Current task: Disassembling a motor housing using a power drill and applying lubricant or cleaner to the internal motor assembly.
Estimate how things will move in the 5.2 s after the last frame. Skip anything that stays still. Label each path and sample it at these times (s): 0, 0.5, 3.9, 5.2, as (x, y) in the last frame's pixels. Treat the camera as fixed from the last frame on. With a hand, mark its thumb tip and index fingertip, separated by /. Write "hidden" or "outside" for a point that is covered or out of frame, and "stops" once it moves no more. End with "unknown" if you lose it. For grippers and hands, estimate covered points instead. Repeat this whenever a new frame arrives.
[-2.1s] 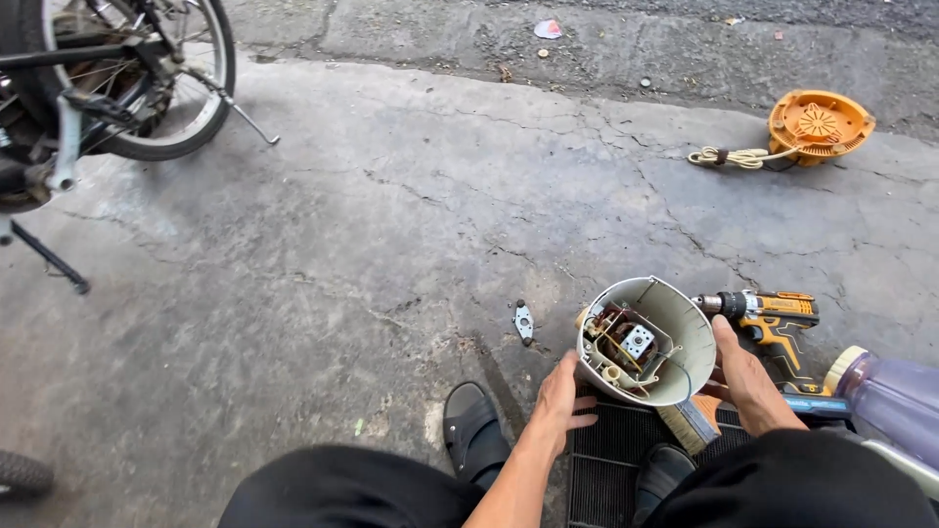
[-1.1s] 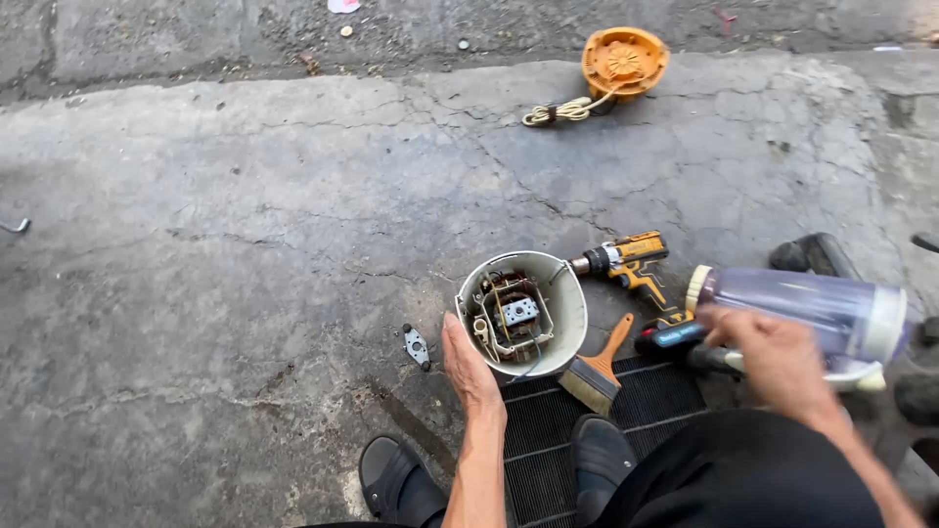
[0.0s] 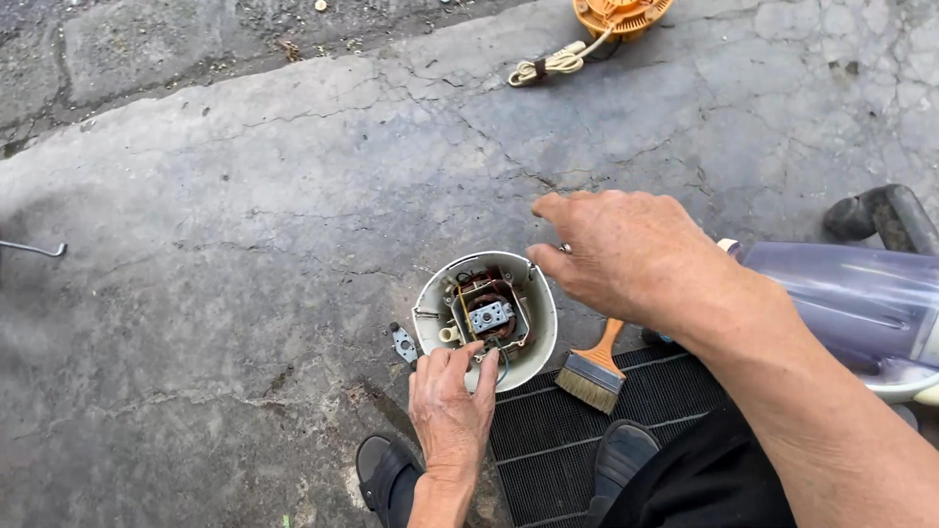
white blender motor housing: (486, 320) (483, 320) (520, 303) (512, 319)
left hand: (493, 360)/(478, 348) (504, 356)/(485, 335) (425, 354)/(406, 333) (432, 318)/(444, 298)
right hand: (542, 252)/(559, 229) (530, 258)/(557, 251) outside/(925, 499) (507, 358)/(529, 289)

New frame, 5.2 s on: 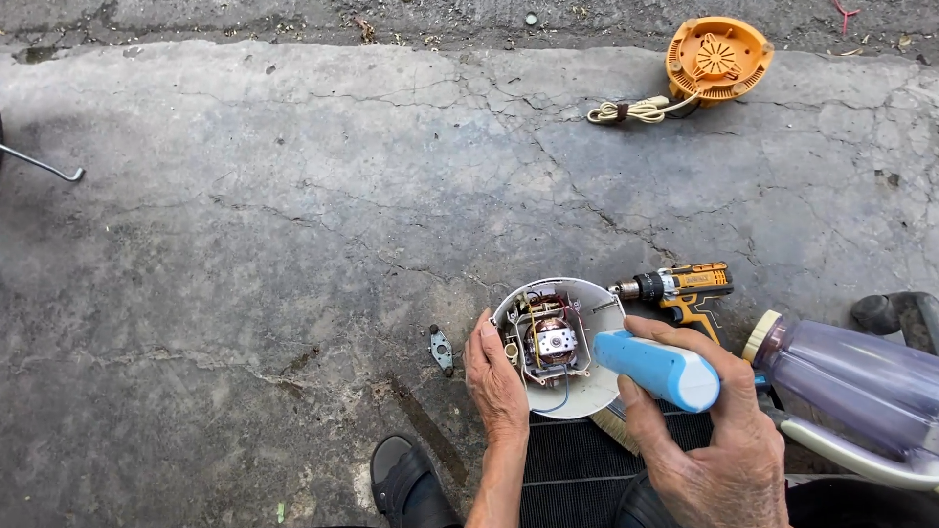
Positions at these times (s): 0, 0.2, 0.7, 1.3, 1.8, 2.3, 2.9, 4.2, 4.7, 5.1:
white blender motor housing: (559, 348) (559, 348) (554, 341) (548, 336) (554, 323) (552, 301) (559, 297) (574, 313) stops
blue and white flashlight: (656, 368) (661, 370) (698, 380) (701, 387) (702, 387) (715, 396) (691, 405) (675, 409) (703, 405) (675, 406)
left hand: (486, 331)/(491, 312) (485, 333)/(490, 311) (483, 327)/(489, 307) (489, 339)/(487, 326) (495, 323)/(492, 316) (515, 320)/(501, 306) (507, 301)/(498, 270) (529, 377)/(512, 346) (513, 352)/(506, 350) (497, 347)/(493, 339)
right hand: (624, 397)/(674, 333) (628, 398)/(683, 337) (666, 406)/(722, 345) (668, 409)/(709, 352) (672, 406)/(708, 355) (682, 414)/(723, 365) (656, 412)/(709, 381) (647, 422)/(691, 385) (668, 415)/(720, 377) (645, 423)/(687, 380)

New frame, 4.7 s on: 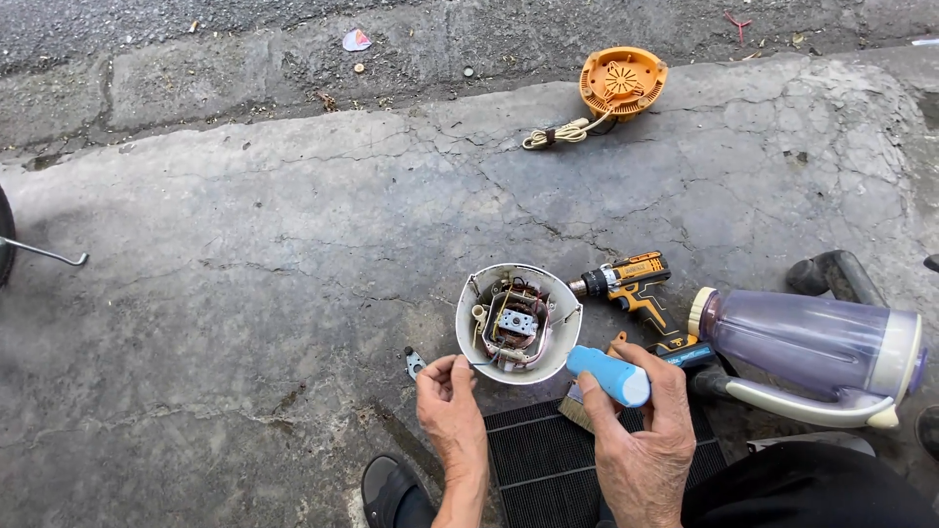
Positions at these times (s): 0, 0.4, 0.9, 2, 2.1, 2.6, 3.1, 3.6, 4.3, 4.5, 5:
white blender motor housing: (518, 324) (517, 326) (517, 325) (515, 325) (514, 326) (510, 325) (515, 327) (500, 366) (504, 367) (504, 367) (499, 373)
blue and white flashlight: (609, 375) (588, 381) (555, 391) (512, 409) (511, 409) (514, 403) (580, 369) (578, 371) (576, 392) (575, 402) (566, 408)
left hand: (462, 361)/(458, 362) (449, 360)/(447, 354) (453, 358)/(453, 353) (456, 359)/(458, 357) (456, 359)/(458, 357) (456, 361)/(453, 351) (508, 376)/(451, 351) (478, 419)/(457, 382) (480, 423)/(459, 386) (480, 423)/(456, 384) (473, 426)/(447, 395)
right hand: (582, 390)/(620, 348) (565, 401)/(595, 357) (534, 417)/(553, 373) (499, 443)/(498, 400) (499, 443)/(497, 401) (501, 439)/(500, 397) (557, 397)/(576, 354) (559, 389)/(589, 348) (554, 401)/(585, 360) (555, 410)/(587, 369) (544, 419)/(575, 378)

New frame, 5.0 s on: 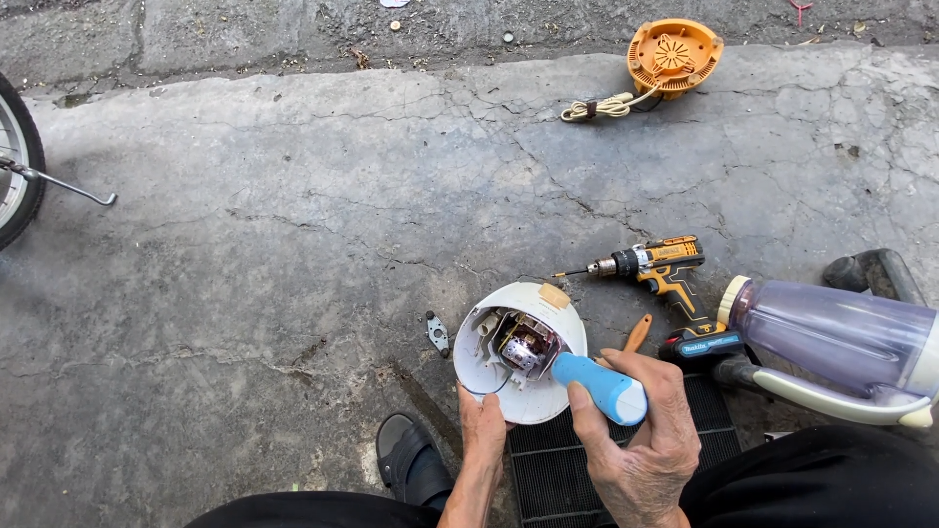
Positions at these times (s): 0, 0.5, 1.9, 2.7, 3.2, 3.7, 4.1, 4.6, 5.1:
white blender motor housing: (519, 352) (513, 355) (542, 326) (555, 310) (556, 313) (558, 316) (559, 319) stops
blue and white flashlight: (600, 387) (590, 392) (625, 374) (561, 395) (554, 397) (556, 397) (549, 401) (535, 403) (537, 398)
left hand: (491, 401)/(466, 370) (484, 404)/(463, 373) (510, 376)/(492, 347) (530, 360)/(498, 336) (537, 365)/(500, 341) (538, 370)/(501, 344) (539, 372)/(504, 345) (555, 380)/(507, 347) (543, 378)/(506, 349)
right hand: (576, 397)/(611, 359) (564, 401)/(600, 362) (603, 380)/(640, 349) (547, 424)/(562, 378) (536, 426)/(551, 379) (538, 424)/(553, 378) (534, 429)/(543, 383) (520, 435)/(526, 390) (521, 430)/(529, 388)

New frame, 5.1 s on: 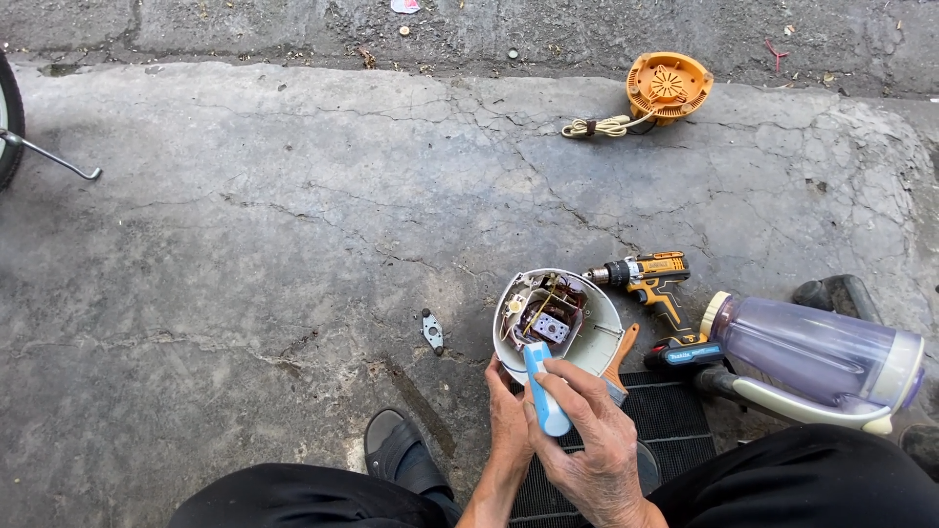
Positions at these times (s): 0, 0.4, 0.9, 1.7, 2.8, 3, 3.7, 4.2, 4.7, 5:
blue and white flashlight: (546, 389) (553, 382) (604, 376) (627, 376) (624, 366) (609, 368) (582, 369) (588, 365) (575, 370) (572, 371)
right hand: (527, 420)/(539, 378) (532, 415)/(546, 373) (586, 394)/(613, 358) (605, 388)/(638, 358) (601, 387)/(637, 350) (589, 391)/(625, 349) (564, 400)/(591, 354) (568, 396)/(597, 352) (559, 400)/(583, 354) (556, 402)/(580, 356)

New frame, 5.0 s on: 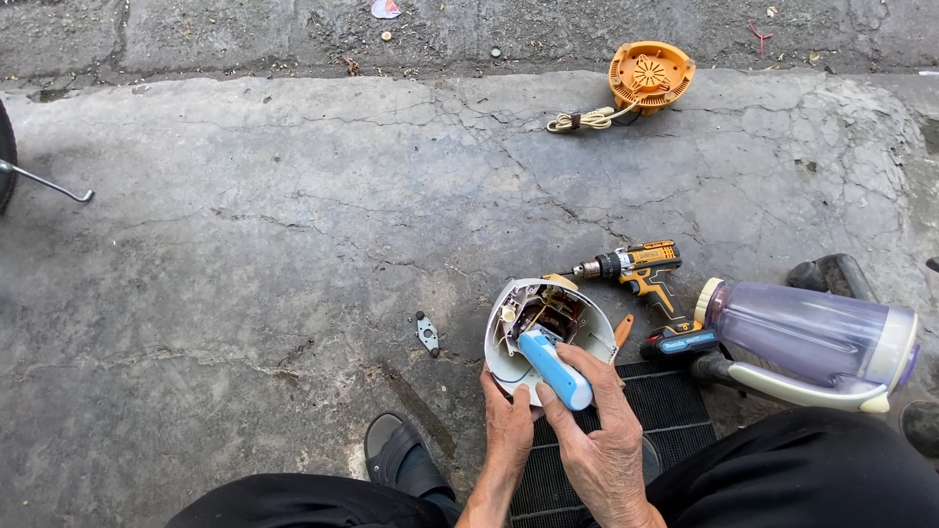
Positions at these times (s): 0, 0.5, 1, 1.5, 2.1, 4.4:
white blender motor housing: (549, 339) (547, 336) (534, 315) (526, 300) (534, 299) (565, 278)
blue and white flashlight: (555, 370) (565, 364) (592, 362) (594, 364) (604, 253) (645, 248)
left hand: (521, 391)/(491, 354) (524, 389)/(491, 353) (525, 361)/(487, 344) (529, 343)/(489, 335) (531, 344)/(494, 337) unknown
right hand: (540, 402)/(561, 354) (553, 395)/(576, 348) (574, 387)/(601, 345) (577, 390)/(605, 349) (590, 264)/(609, 236) (622, 265)/(644, 236)

